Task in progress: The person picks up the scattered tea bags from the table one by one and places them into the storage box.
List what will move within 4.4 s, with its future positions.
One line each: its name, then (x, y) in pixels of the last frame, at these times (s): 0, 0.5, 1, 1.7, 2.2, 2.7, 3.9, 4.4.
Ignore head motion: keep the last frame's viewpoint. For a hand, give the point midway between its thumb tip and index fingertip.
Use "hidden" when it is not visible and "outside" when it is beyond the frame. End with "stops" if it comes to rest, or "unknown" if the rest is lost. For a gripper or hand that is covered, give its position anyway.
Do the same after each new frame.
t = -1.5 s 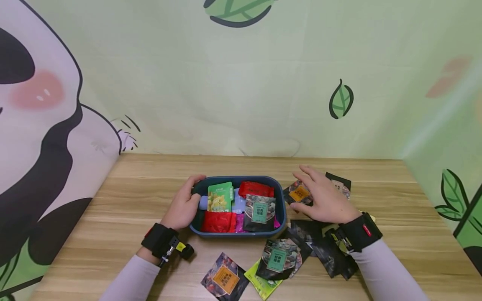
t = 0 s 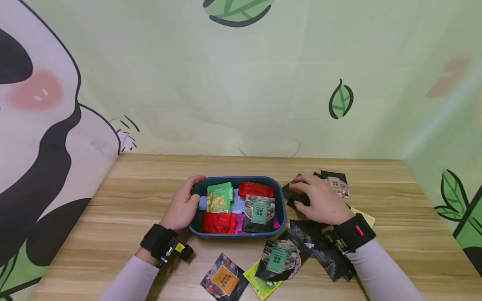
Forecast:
black tea bag with orange label: (295, 192) (286, 186) (258, 208) (257, 214) stops
black tea bag with barcode: hidden hidden (307, 200) (307, 200) (303, 201) (302, 199) (296, 200) (293, 203)
right hand: (285, 192) (276, 191) (253, 211) (283, 188) (292, 195) (292, 197) (283, 191) (281, 197)

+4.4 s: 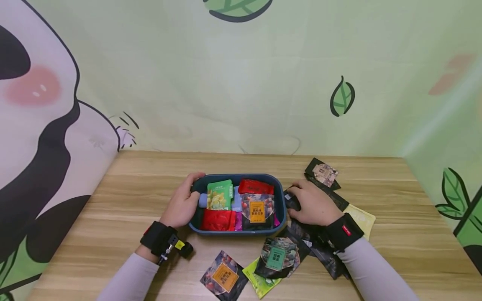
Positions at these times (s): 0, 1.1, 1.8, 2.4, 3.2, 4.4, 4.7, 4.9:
black tea bag with barcode: (293, 201) (294, 198) (302, 191) (286, 195) (259, 213) stops
black tea bag with pink label: (324, 173) (324, 173) (324, 173) (324, 173) (324, 173) (317, 171) stops
right hand: (281, 195) (283, 194) (292, 186) (272, 190) (254, 206) (306, 166) stops

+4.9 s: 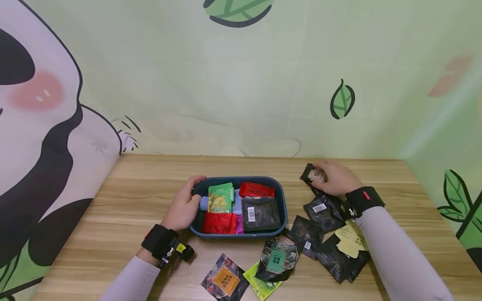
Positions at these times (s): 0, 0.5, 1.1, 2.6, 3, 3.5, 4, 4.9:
black tea bag with pink label: (315, 176) (294, 176) (262, 209) (259, 213) stops
black tea bag with barcode: (317, 191) (317, 191) (317, 191) (314, 182) (315, 182) (309, 185) (306, 183) (286, 166)
right hand: (305, 171) (284, 175) (253, 204) (298, 175) (302, 178) (297, 183) (294, 186) (286, 171)

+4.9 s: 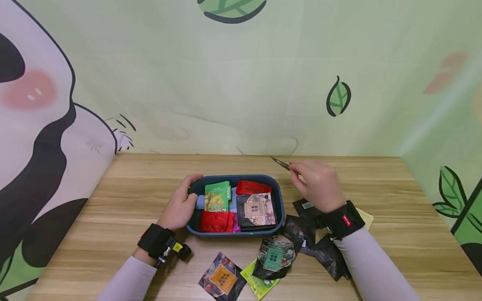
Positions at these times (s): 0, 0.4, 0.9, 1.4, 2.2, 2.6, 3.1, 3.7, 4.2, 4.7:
black tea bag with barcode: (282, 164) (258, 182) (257, 193) (257, 193) (257, 193) (257, 193) (257, 193) (257, 193) hidden hidden
black tea bag with green label: (273, 258) (273, 258) (273, 258) (273, 258) (270, 261) (269, 262) (263, 264) (249, 249) (247, 198) (247, 196)
right hand: (283, 169) (261, 187) (250, 197) (261, 235) (268, 265) (261, 263) (262, 266) (254, 247) (250, 199) (266, 197)

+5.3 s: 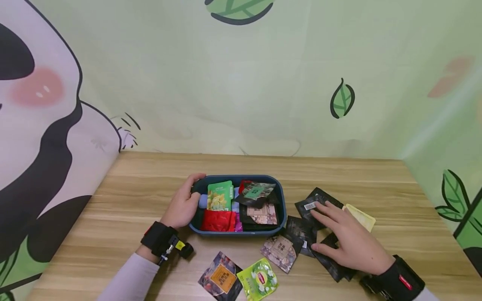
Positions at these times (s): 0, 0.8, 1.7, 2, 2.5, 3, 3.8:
black tea bag with barcode: (330, 258) (333, 257) (293, 230) (244, 211) (209, 200) stops
right hand: (304, 222) (319, 254) (293, 226) (250, 215) (217, 209) (249, 208) (298, 203)

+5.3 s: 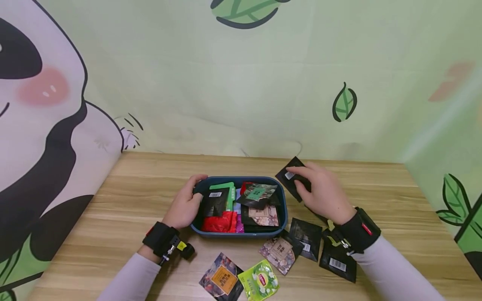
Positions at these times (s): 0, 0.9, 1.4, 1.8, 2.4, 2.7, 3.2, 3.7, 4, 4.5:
black tea bag with barcode: (294, 178) (217, 202) stops
right hand: (284, 174) (218, 186) (230, 203) (234, 241) (250, 282) (251, 285) (254, 289) (251, 285) (244, 281) (241, 278)

